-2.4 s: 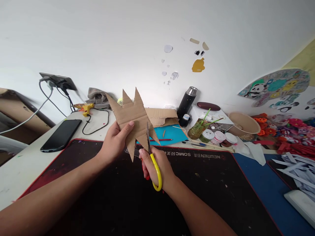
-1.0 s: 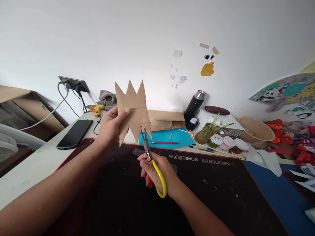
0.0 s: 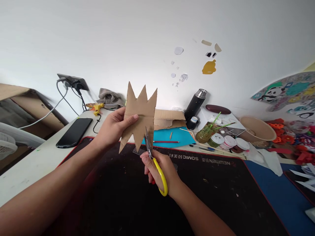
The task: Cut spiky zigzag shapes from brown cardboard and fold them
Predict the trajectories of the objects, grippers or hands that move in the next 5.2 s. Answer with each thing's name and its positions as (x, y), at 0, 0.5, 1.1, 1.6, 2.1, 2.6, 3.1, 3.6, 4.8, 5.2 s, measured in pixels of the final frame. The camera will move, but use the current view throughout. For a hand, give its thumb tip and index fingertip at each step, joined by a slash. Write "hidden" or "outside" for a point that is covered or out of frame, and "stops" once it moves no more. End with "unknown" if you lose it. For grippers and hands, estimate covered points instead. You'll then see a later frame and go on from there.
spiky zigzag cardboard cutout: (139, 116) (137, 116) (138, 116) (141, 119) (142, 120) (139, 115) (131, 110) (138, 118) (125, 108) (141, 119)
scissors with yellow and red handles: (153, 162) (153, 162) (154, 161) (155, 162) (154, 163) (156, 158) (156, 158) (157, 159) (161, 155) (168, 152)
left hand: (140, 116)/(140, 113) (139, 114)/(138, 112) (141, 116)/(140, 113) (143, 119)/(141, 116) (144, 118)/(142, 116) (137, 111)/(135, 110) (131, 108)/(128, 105) (140, 118)/(136, 115) (132, 111)/(125, 114) (145, 122)/(141, 125)
right hand: (140, 155)/(140, 161) (141, 154)/(142, 160) (142, 155)/(143, 163) (144, 154)/(144, 164) (142, 154)/(145, 165) (142, 154)/(145, 159) (145, 151)/(146, 159) (145, 152)/(146, 159) (153, 145)/(151, 152) (158, 142)/(157, 147)

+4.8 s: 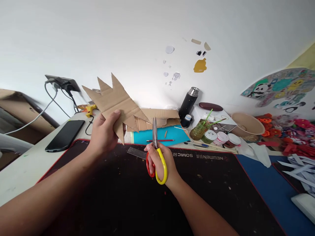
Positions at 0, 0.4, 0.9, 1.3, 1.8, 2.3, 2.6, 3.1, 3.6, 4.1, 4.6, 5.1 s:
spiky zigzag cardboard cutout: (117, 107) (135, 118) (143, 127) (146, 132) (143, 131) (143, 136) (142, 135) (144, 137) (144, 136) (134, 118) (139, 129) (143, 145)
scissors with yellow and red handles: (156, 153) (162, 150) (163, 150) (164, 150) (164, 151) (164, 151) (165, 150) (166, 149) (164, 149) (164, 147) (164, 146) (165, 153)
left hand: (124, 110)/(118, 114) (138, 121)/(134, 124) (144, 131)/(143, 131) unknown
right hand: (147, 143)/(146, 151) (151, 140)/(151, 146) (154, 139)/(154, 146) (153, 138)/(155, 145) (154, 139)/(155, 146) (153, 139)/(153, 144) (153, 138)/(154, 143) (153, 139)/(156, 144) (151, 140)/(153, 145) (156, 137)/(157, 144) (156, 138)/(156, 141) (156, 135)/(158, 146)

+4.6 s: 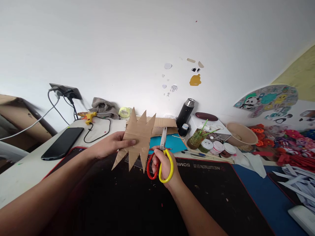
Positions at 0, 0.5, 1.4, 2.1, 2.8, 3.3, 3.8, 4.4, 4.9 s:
spiky zigzag cardboard cutout: (137, 138) (141, 154) (141, 160) (141, 161) (143, 156) (144, 158) (144, 158) (146, 151) (143, 152)
scissors with yellow and red handles: (161, 155) (163, 162) (162, 159) (160, 158) (163, 156) (162, 158) (161, 157) (164, 155) (160, 158)
left hand: (139, 145)/(140, 141) (140, 157)/(145, 158) (145, 151)/(130, 155) (145, 153)/(133, 156) (147, 141)/(139, 153) (146, 143)/(136, 154) (145, 145)/(133, 155) (148, 146)/(142, 153) (147, 147)/(137, 153)
right hand: (154, 146)/(154, 149) (154, 144)/(156, 155) (149, 150)/(154, 157) (148, 150)/(155, 160) (152, 147)/(156, 158) (151, 149)/(156, 159) (150, 150)/(156, 159) (155, 145)/(154, 155) (151, 149)/(154, 158)

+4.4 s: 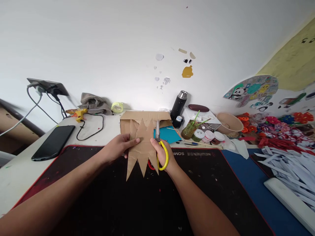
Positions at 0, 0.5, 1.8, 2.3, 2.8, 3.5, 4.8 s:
spiky zigzag cardboard cutout: (142, 144) (139, 145) (105, 143) (108, 146) (113, 143) (135, 144) (107, 147)
scissors with yellow and red handles: (159, 147) (156, 150) (139, 169) (128, 164) (116, 159) stops
clear plastic ruler: hidden hidden hidden hidden hidden (158, 163) (139, 157)
left hand: (144, 139)/(138, 146) (142, 140)/(133, 147) (98, 140)/(97, 144) (101, 143)/(100, 149) (104, 144)/(106, 146) (115, 140)/(116, 140) (108, 141)/(107, 141)
right hand: (150, 138)/(150, 147) (146, 142)/(150, 150) (118, 174)/(131, 166) unknown

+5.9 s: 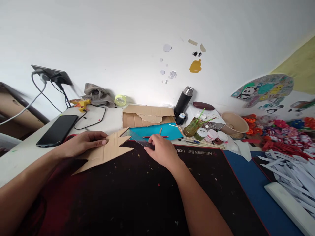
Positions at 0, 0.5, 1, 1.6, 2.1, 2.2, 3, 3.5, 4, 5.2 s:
spiky zigzag cardboard cutout: (104, 151) (105, 153) (122, 150) (138, 156) (137, 159) (137, 159) (137, 160) stops
scissors with yellow and red handles: (97, 142) (97, 142) (97, 142) (97, 142) (97, 142) (97, 142) (97, 142) (97, 142) (97, 142) (100, 150)
clear plastic ruler: (139, 140) (140, 131) (142, 132) (144, 134) stops
left hand: (109, 142)/(109, 143) (109, 142)/(111, 143) (126, 139)/(126, 142) (142, 144)/(141, 146) (138, 147)/(138, 148) (138, 148)/(138, 149) (141, 148)/(139, 148) (141, 148)/(140, 149) (140, 149)/(139, 149) (117, 145)/(118, 140)
right hand: (147, 147)/(150, 144) (145, 137)/(147, 133) (151, 129)/(150, 135) (147, 147)/(147, 144) (147, 150)/(148, 148) (147, 149)/(148, 148) (147, 149)/(148, 149) (147, 149)/(148, 149) (146, 149)/(149, 149) (147, 152)/(153, 157)

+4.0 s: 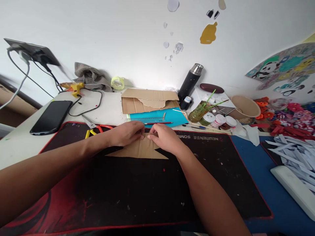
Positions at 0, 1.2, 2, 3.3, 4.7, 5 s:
spiky zigzag cardboard cutout: (138, 147) (138, 148) (139, 149) (139, 149) (137, 136) (136, 135)
scissors with yellow and red handles: (94, 129) (97, 137) (87, 133) stops
clear plastic ruler: (145, 120) (145, 120) (147, 120) (150, 120) (142, 116) (131, 119)
left hand: (142, 135)/(142, 136) (117, 132)/(118, 127) (136, 123)/(137, 118) (131, 124)/(126, 120) (133, 140)/(137, 131) (126, 120)/(134, 118)
right hand: (149, 136)/(152, 135) (150, 138)/(156, 143) (154, 128)/(155, 131) (169, 109)/(170, 118) (165, 110)/(165, 119) (149, 118)/(150, 126)

